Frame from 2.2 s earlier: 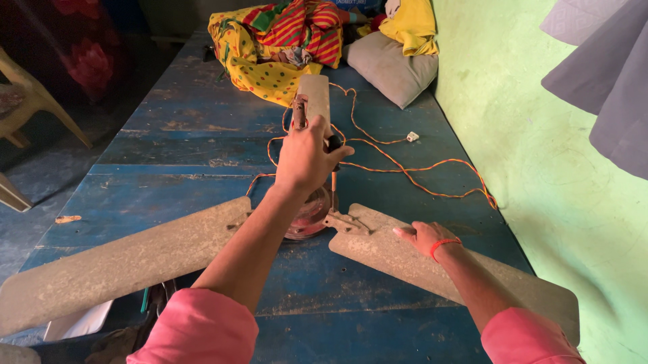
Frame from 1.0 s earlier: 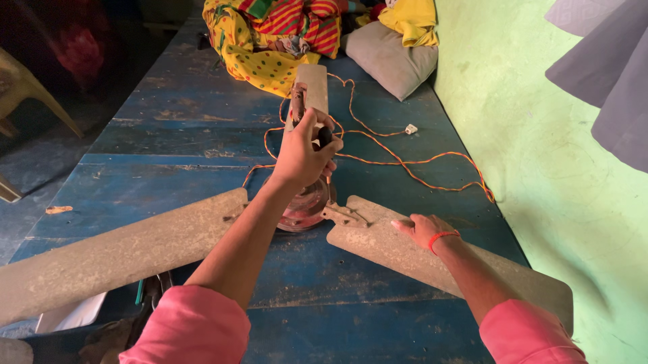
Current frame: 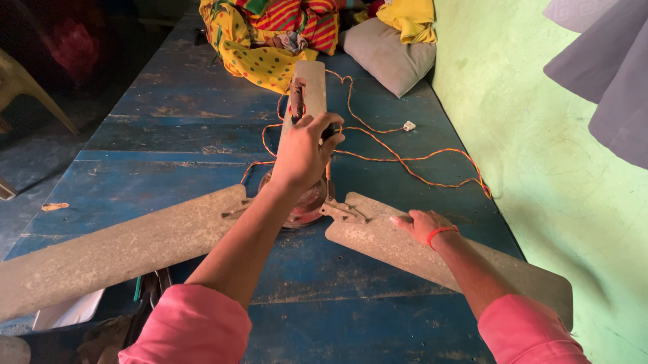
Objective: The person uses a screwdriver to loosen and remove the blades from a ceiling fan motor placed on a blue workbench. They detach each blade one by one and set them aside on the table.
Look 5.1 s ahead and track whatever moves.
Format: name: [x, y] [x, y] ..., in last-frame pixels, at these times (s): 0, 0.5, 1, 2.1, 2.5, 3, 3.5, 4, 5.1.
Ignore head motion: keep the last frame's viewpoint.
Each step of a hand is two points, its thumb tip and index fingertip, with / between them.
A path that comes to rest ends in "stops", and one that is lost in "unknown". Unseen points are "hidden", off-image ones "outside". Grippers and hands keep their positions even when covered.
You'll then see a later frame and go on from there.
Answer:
left hand: [342, 137]/[337, 121] [340, 147]/[350, 121] [343, 140]/[338, 118] [347, 144]/[331, 128] [347, 160]/[347, 143] [336, 144]/[325, 114] [329, 145]/[326, 118] [348, 149]/[331, 127] [350, 137]/[333, 135]

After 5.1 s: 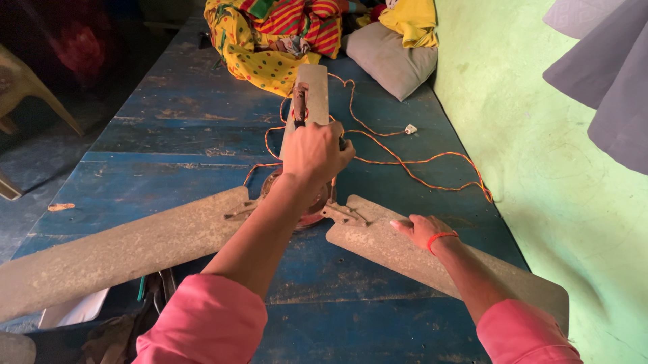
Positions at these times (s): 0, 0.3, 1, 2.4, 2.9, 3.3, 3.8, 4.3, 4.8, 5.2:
black-handled screwdriver: [336, 170] [334, 171] [326, 176] [313, 173] [281, 185] [263, 199] [251, 254] [262, 257] [273, 251] [273, 251]
ceiling fan with reddish motor and downrod: [301, 202] [301, 202] [301, 202] [301, 202] [301, 202] [301, 202] [301, 202] [301, 202] [304, 189] [309, 183]
left hand: [351, 142]/[334, 140] [357, 143]/[336, 134] [341, 148]/[328, 144] [323, 147]/[310, 143] [282, 186]/[277, 176] [251, 201]/[252, 195] [234, 261]/[240, 248] [249, 261]/[249, 251] [304, 223]/[301, 220] [330, 199]/[335, 197]

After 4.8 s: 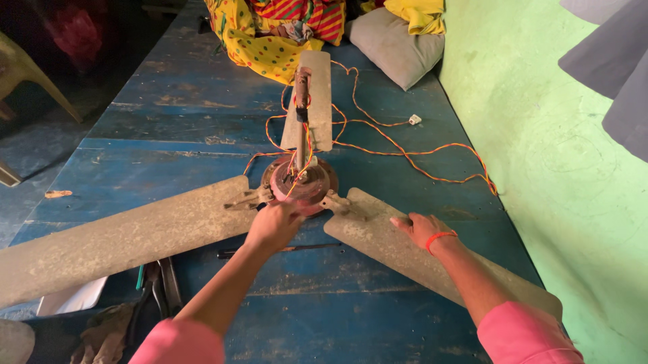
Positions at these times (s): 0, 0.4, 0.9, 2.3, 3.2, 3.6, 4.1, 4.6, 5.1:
left hand: [302, 218]/[299, 215] [329, 193]/[334, 191] [334, 195]/[329, 186] [334, 194]/[332, 187] [330, 192]/[330, 191] [332, 195]/[329, 191] [338, 194]/[330, 191] [329, 189]/[323, 196] [276, 224]/[279, 219]

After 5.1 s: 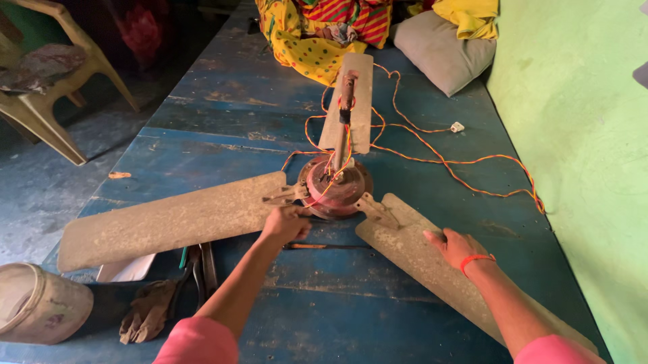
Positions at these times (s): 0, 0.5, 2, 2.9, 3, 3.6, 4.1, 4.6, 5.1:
dusty beige fan blade: [465, 278] [456, 272] [465, 250] [293, 193] [277, 184] [195, 145] [190, 138] [194, 132] [203, 136]
left hand: [306, 222]/[309, 218] [256, 248]/[254, 243] [336, 227]/[325, 222] [130, 224]/[133, 219] [114, 223]/[118, 219] [117, 207]/[122, 211] [137, 170]/[141, 174] [153, 173]/[120, 172] [171, 173]/[157, 173]
right hand: [426, 233]/[446, 248] [426, 230]/[444, 240] [396, 213]/[426, 221] [311, 189]/[311, 164] [308, 183]/[307, 158] [306, 212]/[301, 182] [310, 218]/[305, 195] [309, 224]/[305, 201] [313, 225]/[308, 205]

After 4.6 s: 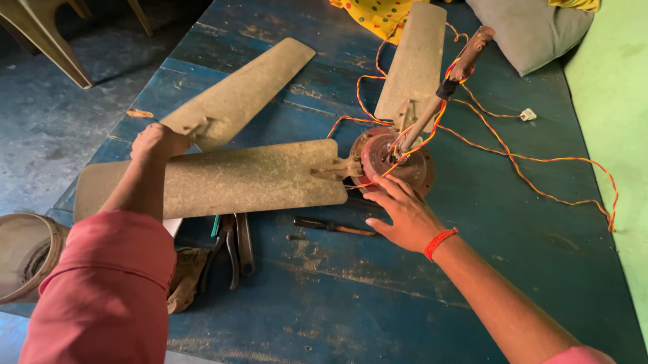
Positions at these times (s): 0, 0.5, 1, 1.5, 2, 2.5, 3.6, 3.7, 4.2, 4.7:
dusty beige fan blade: [240, 95] [253, 103] stops
ceiling fan with reddish motor and downrod: [391, 164] [391, 164] [391, 164] [391, 164] [391, 164] [391, 164] [402, 170] [404, 170] [406, 170] [397, 170]
dirty white plastic bucket: [28, 258] [28, 258] [28, 258] [28, 258] [28, 258] [28, 258] [48, 245] [50, 244] [54, 242] [48, 239]
left hand: [193, 138]/[158, 132] [216, 142]/[200, 140] [287, 184]/[285, 178] [321, 227]/[321, 210] [247, 211]/[242, 196] [195, 219]/[175, 202] [102, 245]/[77, 210] [101, 245]/[71, 210] [94, 241]/[82, 217] [68, 241]/[72, 227]
right hand: [371, 223]/[367, 196] [374, 225]/[371, 200] [377, 233]/[376, 213] [377, 231]/[379, 213] [377, 234]/[377, 209] [369, 230]/[370, 200] [268, 222]/[255, 159] [266, 222]/[252, 156] [273, 218]/[252, 154] [292, 261]/[249, 202]

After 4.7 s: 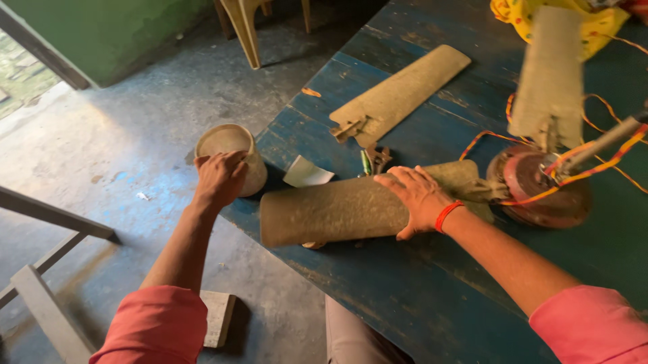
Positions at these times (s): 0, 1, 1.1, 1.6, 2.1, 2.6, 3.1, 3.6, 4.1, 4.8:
ceiling fan with reddish motor and downrod: [539, 185] [548, 185] [547, 184] [575, 189] [587, 195] [561, 193] [553, 186] [548, 182] [540, 181] [545, 188]
dirty white plastic bucket: [231, 160] [248, 165] stops
left hand: [243, 165]/[245, 156] [340, 264]/[332, 259] [345, 262]/[336, 263] [408, 292]/[419, 286] outside outside [552, 300]/[551, 307] [554, 308]/[550, 310] [536, 295]/[534, 296] [434, 229]/[441, 217]
right hand: [400, 240]/[378, 175] [437, 291]/[402, 226] [440, 290]/[410, 228] [501, 296]/[461, 232] [595, 323]/[549, 249] [621, 320]/[613, 314] [621, 329]/[630, 319] [614, 313]/[604, 315] [568, 274]/[609, 269] [544, 278]/[601, 272]

